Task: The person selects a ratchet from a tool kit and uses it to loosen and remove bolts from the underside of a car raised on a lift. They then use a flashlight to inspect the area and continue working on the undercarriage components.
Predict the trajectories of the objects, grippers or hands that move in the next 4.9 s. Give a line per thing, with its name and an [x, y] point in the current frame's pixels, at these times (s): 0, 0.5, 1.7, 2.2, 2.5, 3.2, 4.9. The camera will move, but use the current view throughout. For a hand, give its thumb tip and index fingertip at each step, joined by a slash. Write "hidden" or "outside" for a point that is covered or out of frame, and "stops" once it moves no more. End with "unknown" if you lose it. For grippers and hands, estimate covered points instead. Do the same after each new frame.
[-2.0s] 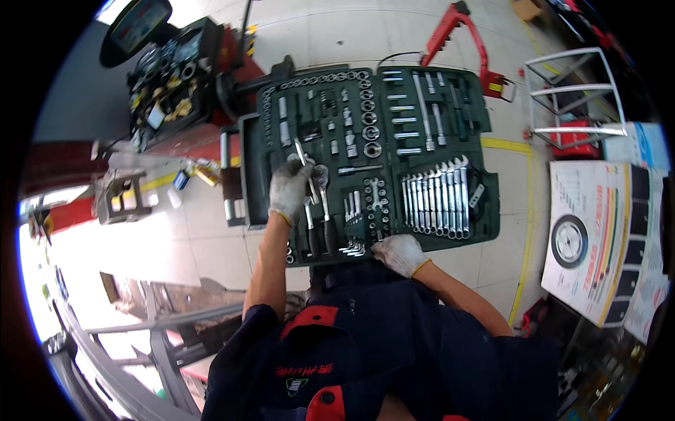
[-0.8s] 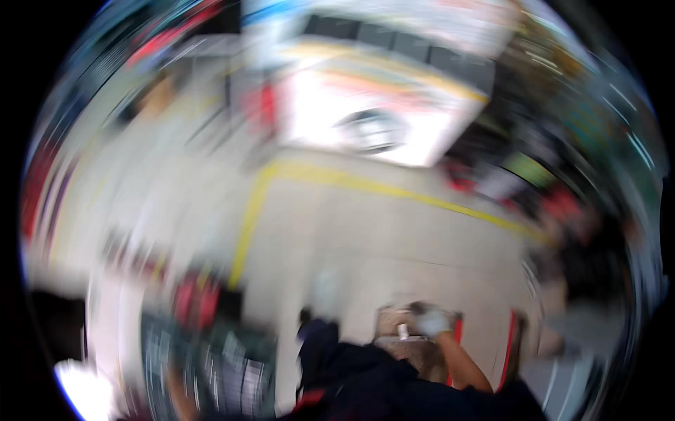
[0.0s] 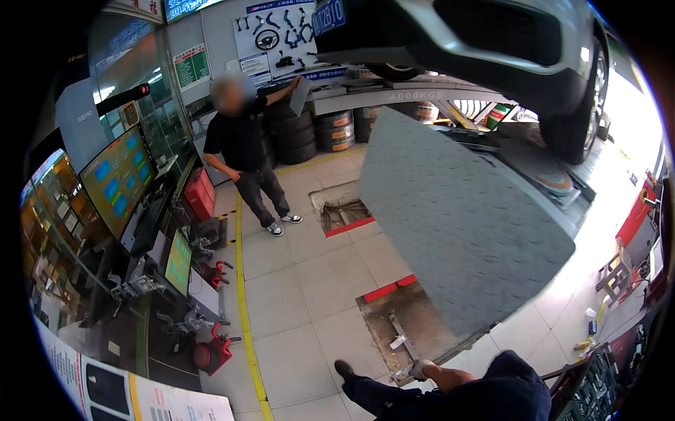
black-handled socket driver: hidden hidden hidden [378, 83] [391, 70] [386, 67] [378, 68]
black-handled ratchet wrench: hidden hidden [331, 86] [384, 101] hidden hidden [381, 83]
left hand: outside [281, 354]/[282, 361] [323, 166]/[324, 170] [382, 84]/[385, 89] [389, 74]/[393, 74] [387, 71]/[388, 70] [381, 68]/[382, 70]
right hand: [412, 376]/[415, 378] [334, 276]/[339, 276] [338, 88]/[337, 86] [373, 97]/[377, 95] [388, 88]/[390, 84] [385, 82]/[386, 80] [383, 76]/[374, 78]

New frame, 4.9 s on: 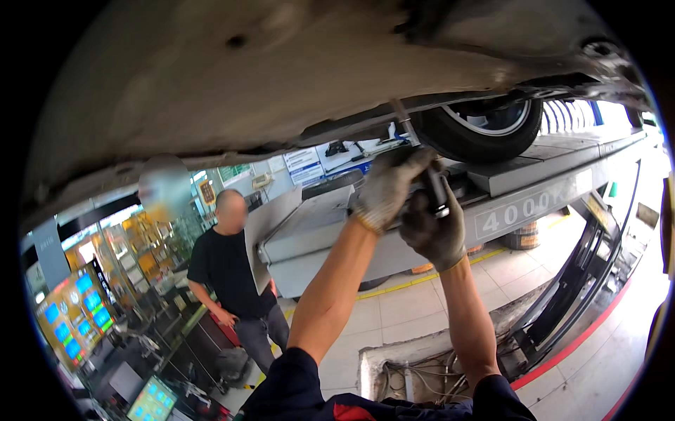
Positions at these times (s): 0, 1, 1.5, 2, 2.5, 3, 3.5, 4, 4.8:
black-handled socket driver: [420, 156] [413, 155] [401, 152] [400, 151] [405, 153] [411, 150] [402, 147] stops
black-handled ratchet wrench: [441, 210] [433, 210] [414, 214] [434, 217] [454, 220] [445, 217] [435, 215] [424, 212] [409, 243]
left hand: [427, 151]/[434, 160] [431, 152]/[423, 160] [422, 154]/[423, 161] [413, 150]/[408, 153] [419, 154]/[421, 161] [421, 152]/[419, 155] [414, 149]/[416, 159] [417, 152]/[413, 153] [417, 151]/[408, 152]
right hand: [446, 181]/[413, 195] [436, 177]/[397, 189] [423, 183]/[394, 186] [403, 189]/[391, 187] [419, 185]/[406, 188] [417, 189]/[418, 179] [410, 187]/[407, 189] [422, 192]/[391, 209] [408, 190]/[401, 198]

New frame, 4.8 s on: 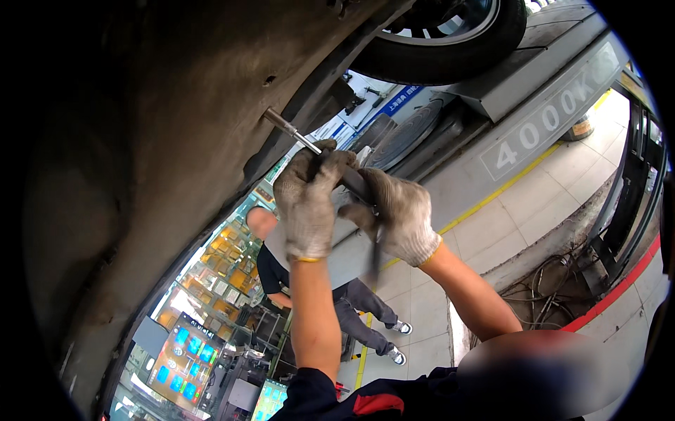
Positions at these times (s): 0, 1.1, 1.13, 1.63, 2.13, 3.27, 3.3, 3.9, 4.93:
black-handled socket driver: [322, 155] [324, 161] [325, 160] [322, 161] [305, 171] [304, 178] [309, 177] [299, 178] [301, 178]
black-handled ratchet wrench: [377, 244] [409, 178] [408, 186] [406, 249] [386, 223] [373, 207] [382, 199] stops
left hand: [331, 151]/[336, 145] [316, 151]/[335, 143] [318, 152]/[335, 147] [311, 146]/[319, 140] [254, 122]/[271, 123] [281, 114]/[283, 127] [284, 112]/[285, 125] [262, 122]/[275, 132] [267, 121]/[278, 132]
right hand: [347, 193]/[359, 193] [372, 177]/[363, 216] [366, 185]/[360, 210] [357, 215]/[365, 196] [347, 205]/[350, 213] [339, 199]/[343, 223] [342, 191]/[340, 230] [339, 193]/[341, 222] [347, 189]/[332, 228]

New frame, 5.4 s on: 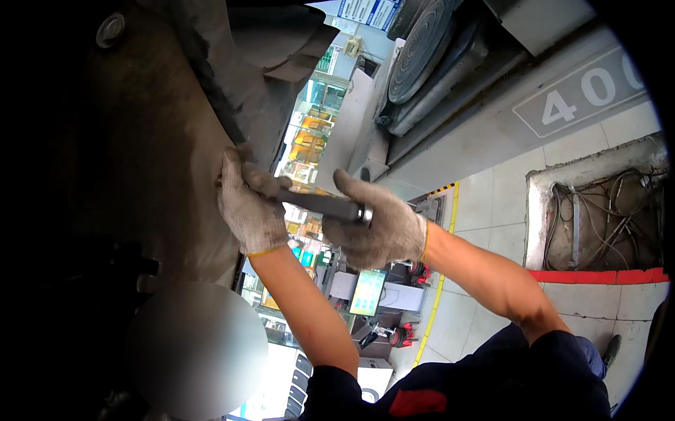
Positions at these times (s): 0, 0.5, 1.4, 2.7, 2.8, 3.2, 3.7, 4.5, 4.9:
black-handled socket driver: [293, 199] [285, 205] [298, 201] [351, 222] [370, 206] [407, 201] [436, 209] [486, 215] [513, 205]
black-handled ratchet wrench: [365, 200] [386, 206] [404, 204] [483, 272] [501, 263] [535, 276] [551, 293] [580, 298] [598, 298]
left hand: [229, 151]/[249, 146] [244, 179]/[262, 161] [247, 190]/[257, 171] [220, 179]/[239, 162] [222, 181]/[243, 158] [222, 178]/[231, 163] [228, 181]/[236, 160] [239, 176]/[249, 163] [240, 174]/[253, 158]
right hand: [329, 205]/[329, 239] [322, 218]/[327, 233] [343, 219]/[343, 228] [404, 251]/[399, 229] [416, 249]/[411, 229] [453, 251]/[442, 231] [481, 256]/[469, 232] [523, 269]/[507, 248] [545, 267]/[528, 246]

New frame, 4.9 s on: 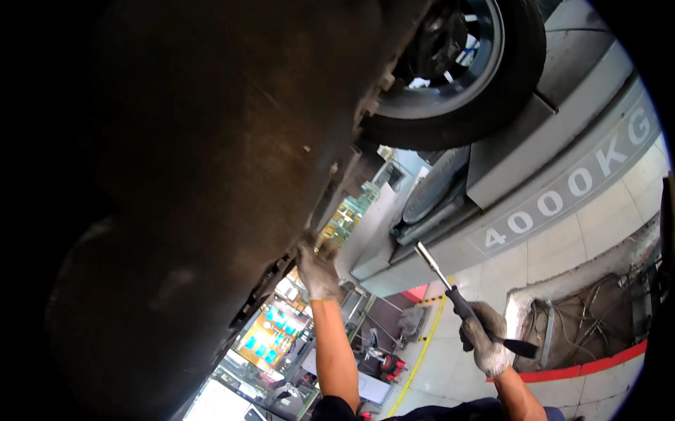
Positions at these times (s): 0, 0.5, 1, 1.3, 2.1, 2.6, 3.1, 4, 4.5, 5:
black-handled socket driver: [449, 289] [476, 296] [383, 221] [373, 219] [367, 224] [371, 226] [375, 220] [376, 211] [383, 186] [414, 166]
black-handled ratchet wrench: [508, 344] [527, 353] [429, 309] [419, 278] [433, 264] [441, 255] [443, 235] hidden hidden hidden
left hand: [299, 240]/[307, 234] [300, 245]/[310, 241] [367, 209]/[384, 199] [363, 202]/[381, 186] [388, 217]/[407, 220] [375, 226]/[386, 216] [384, 218]/[395, 212] [384, 238]/[396, 206] [399, 215]/[396, 204] [422, 214]/[413, 205]
right hand: [465, 321]/[459, 314] [486, 329]/[482, 320] [410, 261]/[420, 231] [411, 244]/[401, 246] [407, 254]/[402, 261] [422, 236]/[398, 260] [430, 225]/[401, 269] [460, 253]/[466, 233] [426, 232]/[429, 225] [481, 215]/[478, 207]

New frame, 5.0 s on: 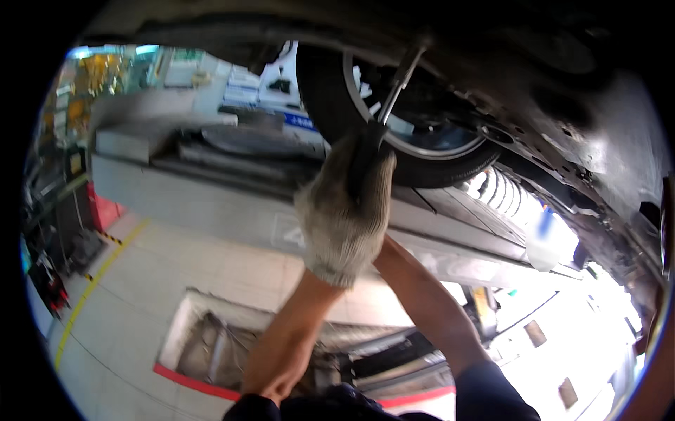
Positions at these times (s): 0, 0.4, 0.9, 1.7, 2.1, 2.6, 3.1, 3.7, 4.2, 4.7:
black-handled socket driver: [382, 122] [404, 127] [415, 131] [428, 156] [547, 248] [548, 240] [552, 227] [525, 208] hidden hidden
black-handled ratchet wrench: hidden hidden hidden hidden [520, 344] [533, 334] [528, 317] [520, 295] hidden hidden
left hand: [375, 155]/[363, 139] [369, 149]/[409, 152] [387, 162]/[399, 171] [392, 193]/[401, 165] [527, 276]/[537, 261] [541, 287]/[545, 275] [534, 269]/[563, 252] [523, 236]/[506, 226] [538, 225]/[501, 217] [506, 190]/[464, 184]
right hand: [338, 205]/[337, 197] [397, 226]/[416, 233] [396, 233]/[402, 239] [400, 267]/[409, 262] [528, 348]/[530, 345] [547, 338]/[544, 335] [507, 285]/[500, 265] [509, 256]/[497, 256] [406, 239]/[389, 224] [443, 217]/[426, 197]

